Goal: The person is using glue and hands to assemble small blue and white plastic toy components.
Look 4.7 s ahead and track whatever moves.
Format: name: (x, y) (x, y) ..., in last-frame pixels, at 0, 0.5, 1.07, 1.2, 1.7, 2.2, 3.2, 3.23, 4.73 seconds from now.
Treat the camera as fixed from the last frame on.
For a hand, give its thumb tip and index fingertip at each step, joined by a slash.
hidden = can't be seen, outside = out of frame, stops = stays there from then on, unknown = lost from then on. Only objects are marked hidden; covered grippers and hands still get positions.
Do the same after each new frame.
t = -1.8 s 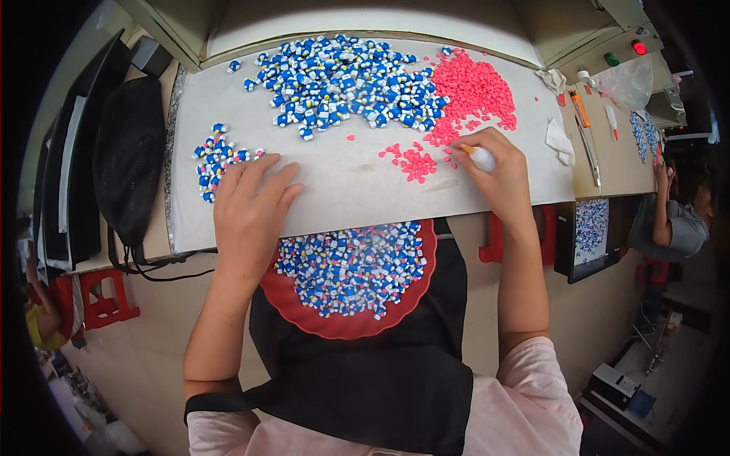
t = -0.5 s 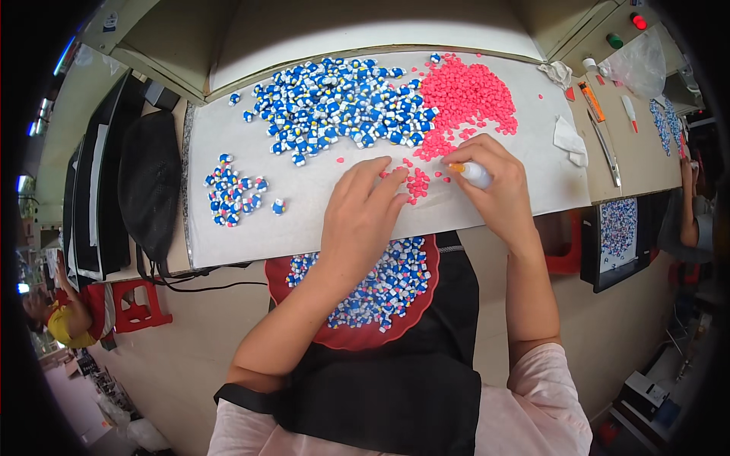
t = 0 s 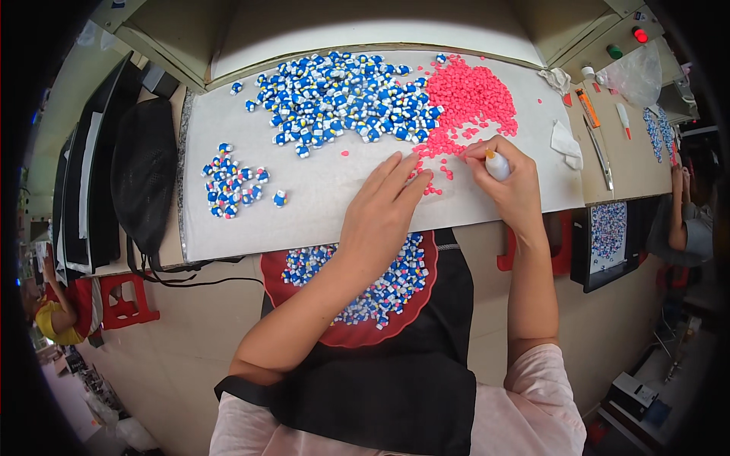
glue bottle with orange nozzle: (496, 164) (527, 180) (535, 201) (534, 206) (352, 154) (478, 174) (510, 253) (507, 257) (528, 227)
small bunch of pink plastic pieces: (430, 180) (446, 170) (466, 159) (435, 155) stops
blue and white toy figure: hidden hidden hidden hidden (298, 152) (331, 180) (350, 237) (352, 237) (331, 213)
left hand: (412, 199)/(421, 174) (478, 221)/(477, 157) (487, 201)/(498, 153) (406, 154)/(412, 129) (298, 160)/(298, 141) (326, 191)/(333, 162) (364, 246)/(371, 214) (366, 246)/(372, 213) (330, 228)/(330, 195)
right hand: (470, 169)/(474, 156) (500, 168)/(503, 163) (511, 187)/(516, 177) (507, 196)/(518, 178) (357, 163)/(358, 148) (459, 175)/(465, 155) (516, 274)/(531, 236) (509, 277)/(528, 240) (509, 234)/(537, 216)

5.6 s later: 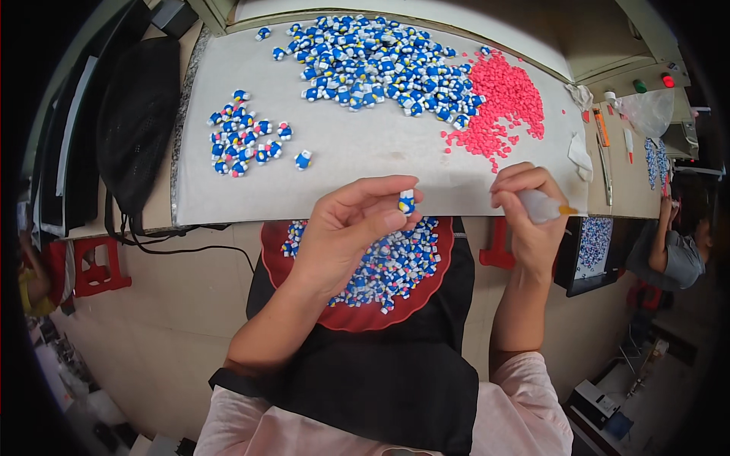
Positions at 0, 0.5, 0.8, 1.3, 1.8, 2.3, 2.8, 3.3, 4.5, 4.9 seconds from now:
glue bottle with orange nozzle: (541, 206) (488, 234) (479, 228) (461, 257) (500, 238) (524, 225) (540, 269) (499, 285) (527, 157) (520, 215)
blue and white toy figure: (407, 203) (420, 226) (424, 231) (422, 222) (385, 198) (349, 176) (317, 157) stops
blue and white toy figure: hidden hidden hidden hidden hidden hidden (430, 201) (434, 216) (405, 193) (428, 207)
left hand: (400, 217)/(407, 178) (415, 237)/(428, 205) (417, 240)/(432, 208) (414, 222)/(429, 199) (356, 163)/(368, 146) (359, 111)/(362, 96) (420, 203)/(434, 178) (427, 223)/(437, 193) (397, 201)/(406, 170) (417, 213)/(429, 186)
right hand: (495, 194)/(503, 187) (430, 241)/(441, 231) (428, 248)/(446, 213) (423, 237)/(433, 212) (452, 226)/(486, 196) (506, 236)/(529, 207) (528, 292)/(563, 256) (461, 296)/(518, 279) (512, 156)/(515, 148) (466, 219)/(483, 211)

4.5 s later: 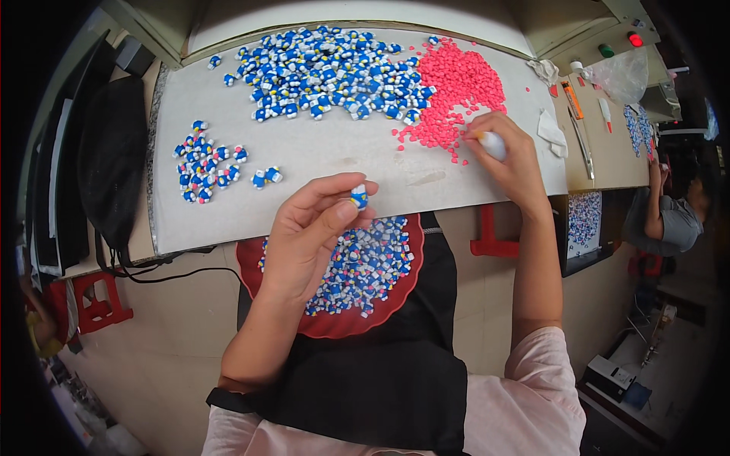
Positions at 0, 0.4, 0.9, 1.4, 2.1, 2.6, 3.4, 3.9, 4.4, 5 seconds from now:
glue bottle with orange nozzle: (492, 144) (481, 205) (456, 231) (453, 239) (461, 237) (470, 233) (536, 224) (497, 288) (473, 286) (544, 219)
blue and white toy figure: (359, 197) (380, 209) (396, 228) (398, 224) (390, 219) (340, 193) (273, 160) stops
blue and white toy figure: hidden hidden hidden hidden hidden hidden (361, 173) (399, 221) (400, 224) (363, 198)
tiny pink plastic piece: hidden (432, 208) (418, 216) (404, 223) (396, 215) hidden hidden hidden hidden hidden
left hand: (350, 207)/(358, 175) (370, 216)/(383, 187) (392, 239)/(404, 208) (379, 224)/(401, 201) (380, 209)/(398, 195) (315, 170)/(323, 153) (354, 183)/(362, 150) (389, 230)/(400, 195) (392, 232)/(406, 201) (352, 211)/(361, 178)
right hand: (476, 144)/(478, 136) (425, 216)/(441, 206) (398, 244)/(414, 232) (394, 248)/(414, 213) (408, 241)/(428, 201) (427, 234)/(448, 200) (535, 237)/(548, 213) (461, 316)/(517, 276) (434, 305)/(491, 277) (522, 218)/(546, 204)

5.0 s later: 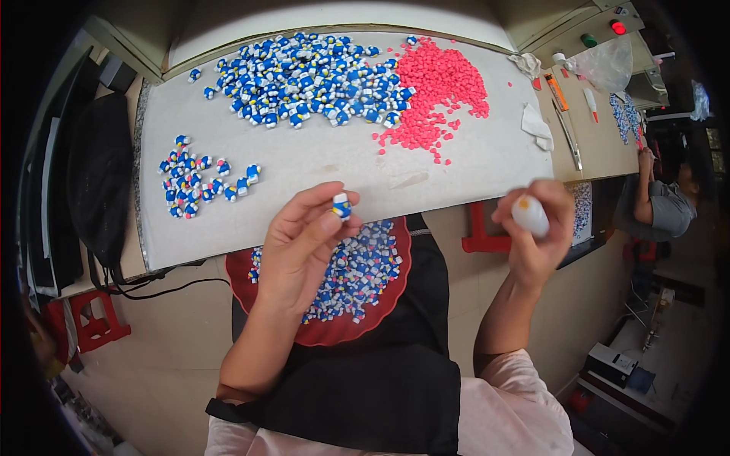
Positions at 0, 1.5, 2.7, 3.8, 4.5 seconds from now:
glue bottle with orange nozzle: (529, 214) (444, 228) (476, 204) (456, 288) (506, 157)
blue and white toy figure: (341, 206) (377, 224) hidden (264, 183) (264, 183)
blue and white toy figure: hidden hidden hidden (377, 224) (331, 201)
left hand: (332, 219)/(339, 185) (370, 236)/(380, 207) (293, 125)/(296, 112) (372, 237)/(378, 204) (320, 213)/(327, 180)
right hand: (506, 214)/(531, 199) (389, 243)/(396, 208) (458, 212)/(479, 184) (417, 316)/(476, 277) (488, 159)/(500, 137)

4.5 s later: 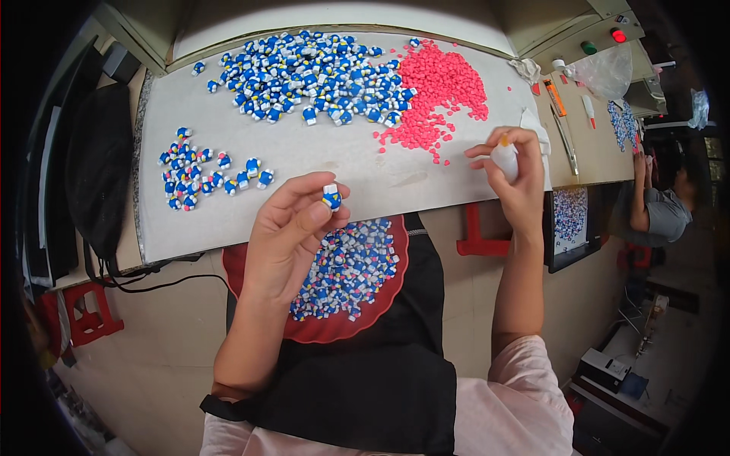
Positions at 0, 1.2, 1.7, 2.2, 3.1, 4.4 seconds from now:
glue bottle with orange nozzle: (504, 160) (462, 126) (459, 179) (441, 183) (413, 247) (524, 223)
blue and white toy figure: (331, 197) (353, 204) (353, 203) (353, 200) (365, 218) (274, 179)
tiny pink plastic piece: hidden hidden (407, 188) (391, 186) hidden hidden
left hand: (320, 209)/(328, 176) (342, 212)/(349, 183) (340, 211)/(351, 182) (345, 208)/(356, 180) (356, 218)/(375, 193) (353, 191)/(371, 171)
right hand: (486, 161)/(498, 140) (446, 126)/(454, 119) (408, 186)/(421, 174) (388, 197)/(396, 183) (369, 228)/(375, 201) (523, 233)/(536, 210)

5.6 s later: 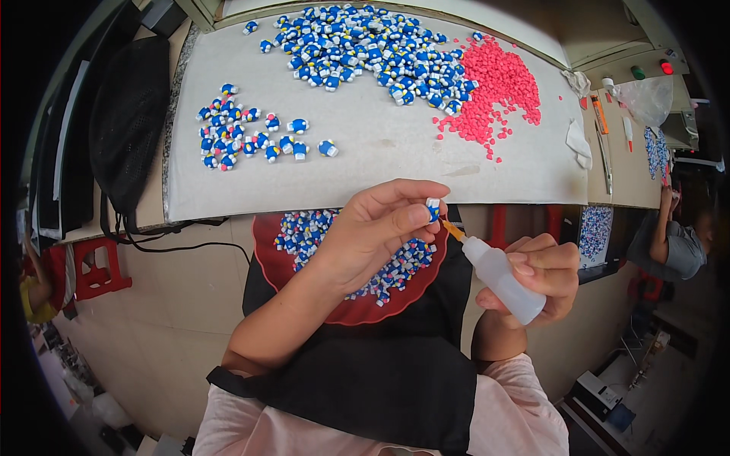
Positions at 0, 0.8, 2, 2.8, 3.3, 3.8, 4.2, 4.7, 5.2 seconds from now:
glue bottle with orange nozzle: (501, 278) (529, 144) (488, 207) (515, 220) (520, 228) (549, 240) (511, 284) (501, 282) (558, 176)
blue and white toy figure: (432, 210) (397, 184) (431, 205) (360, 139) (351, 149) stops
blue and white toy figure: hidden hidden hidden hidden (392, 80) (418, 192) (428, 206) (431, 211) (388, 178)
left hand: (420, 207)/(440, 190) (383, 185)/(397, 164) (421, 213)/(434, 194) (378, 158)/(389, 141) (396, 90)/(392, 79) (403, 197)/(419, 170) (418, 213)/(432, 181) (421, 218)/(435, 190) (372, 185)/(388, 152)
right hand: (456, 300)/(518, 272) (512, 139)/(516, 130) (433, 221)/(449, 197) (466, 208)/(504, 165) (497, 236)/(535, 195) (555, 266)/(565, 232) (472, 309)/(531, 276) (460, 296)/(519, 275) (545, 180)/(558, 168)

